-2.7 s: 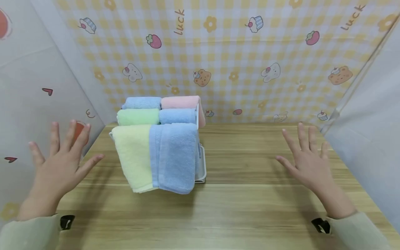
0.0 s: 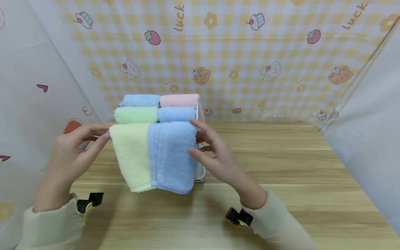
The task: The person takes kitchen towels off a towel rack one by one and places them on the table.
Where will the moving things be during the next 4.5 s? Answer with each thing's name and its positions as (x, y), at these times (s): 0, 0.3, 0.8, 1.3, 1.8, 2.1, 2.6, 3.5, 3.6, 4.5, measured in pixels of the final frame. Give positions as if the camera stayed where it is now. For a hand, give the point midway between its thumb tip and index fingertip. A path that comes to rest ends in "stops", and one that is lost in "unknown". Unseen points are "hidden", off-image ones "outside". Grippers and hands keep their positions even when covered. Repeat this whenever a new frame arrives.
light blue towel with woven band: (173, 156) (173, 156) (173, 155) (175, 154) (176, 147) (178, 141) (186, 125) (209, 106) (215, 104) (250, 107)
right hand: (186, 135) (181, 134) (178, 135) (180, 135) (184, 127) (188, 121) (203, 106) (241, 91) (247, 89) (272, 96)

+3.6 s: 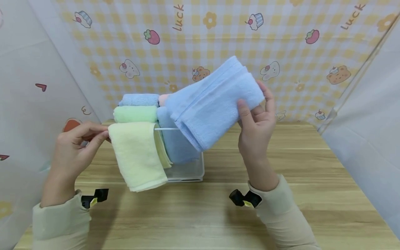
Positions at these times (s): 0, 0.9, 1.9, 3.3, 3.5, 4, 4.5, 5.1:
light blue towel with woven band: (214, 103) (250, 107) (226, 126) (219, 136) stops
right hand: (246, 89) (271, 95) (232, 113) (222, 125) (223, 124) (225, 131) (226, 134) (230, 131)

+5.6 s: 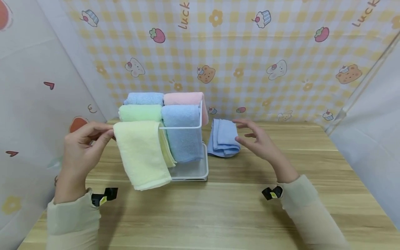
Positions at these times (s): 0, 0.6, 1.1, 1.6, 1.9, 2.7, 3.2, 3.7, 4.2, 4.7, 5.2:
pale yellow towel: (142, 155) (142, 155) (142, 155) (142, 155) (142, 155) (142, 155) (140, 155) (147, 156) (158, 154) (170, 149) (181, 143)
right hand: (233, 129) (215, 141) (184, 147) (163, 145) (157, 142) (140, 135) (137, 134) (146, 136) (160, 136) (176, 132) (189, 129)

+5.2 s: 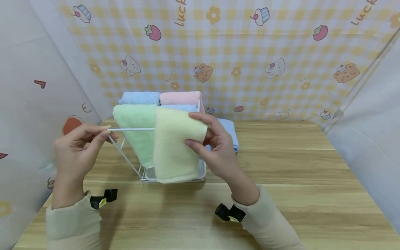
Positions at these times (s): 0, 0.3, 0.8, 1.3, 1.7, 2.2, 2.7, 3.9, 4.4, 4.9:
pale yellow towel: (178, 144) (180, 144) (182, 132) (190, 121) (198, 116) (212, 111) (223, 107) (256, 122) (257, 138) (250, 139)
right hand: (186, 129) (189, 129) (198, 117) (212, 106) (226, 102) (245, 99) (261, 99) (267, 109) (258, 117) (247, 121)

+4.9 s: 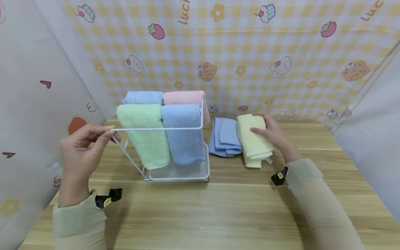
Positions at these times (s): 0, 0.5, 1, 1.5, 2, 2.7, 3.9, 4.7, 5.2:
pale yellow towel: (254, 140) (256, 140) (256, 140) (260, 130) stops
light blue towel: (184, 135) (184, 135) (184, 135) (184, 135) (184, 135) (184, 135) (185, 132) (184, 125) (185, 118)
right hand: (251, 121) (252, 124) (255, 125) (250, 119) (222, 109) (180, 105) (180, 110) (184, 102) (191, 93)

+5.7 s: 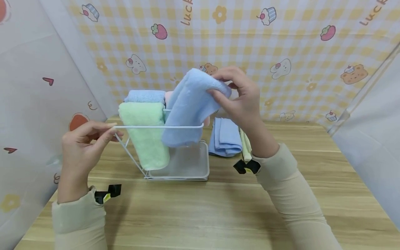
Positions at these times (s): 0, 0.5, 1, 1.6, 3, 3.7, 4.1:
light blue towel: (192, 107) (200, 98) (223, 84) (241, 88) (294, 135) (289, 141) (284, 138)
right hand: (208, 83) (225, 79) (258, 70) (276, 75) (310, 110) (292, 116) (282, 112)

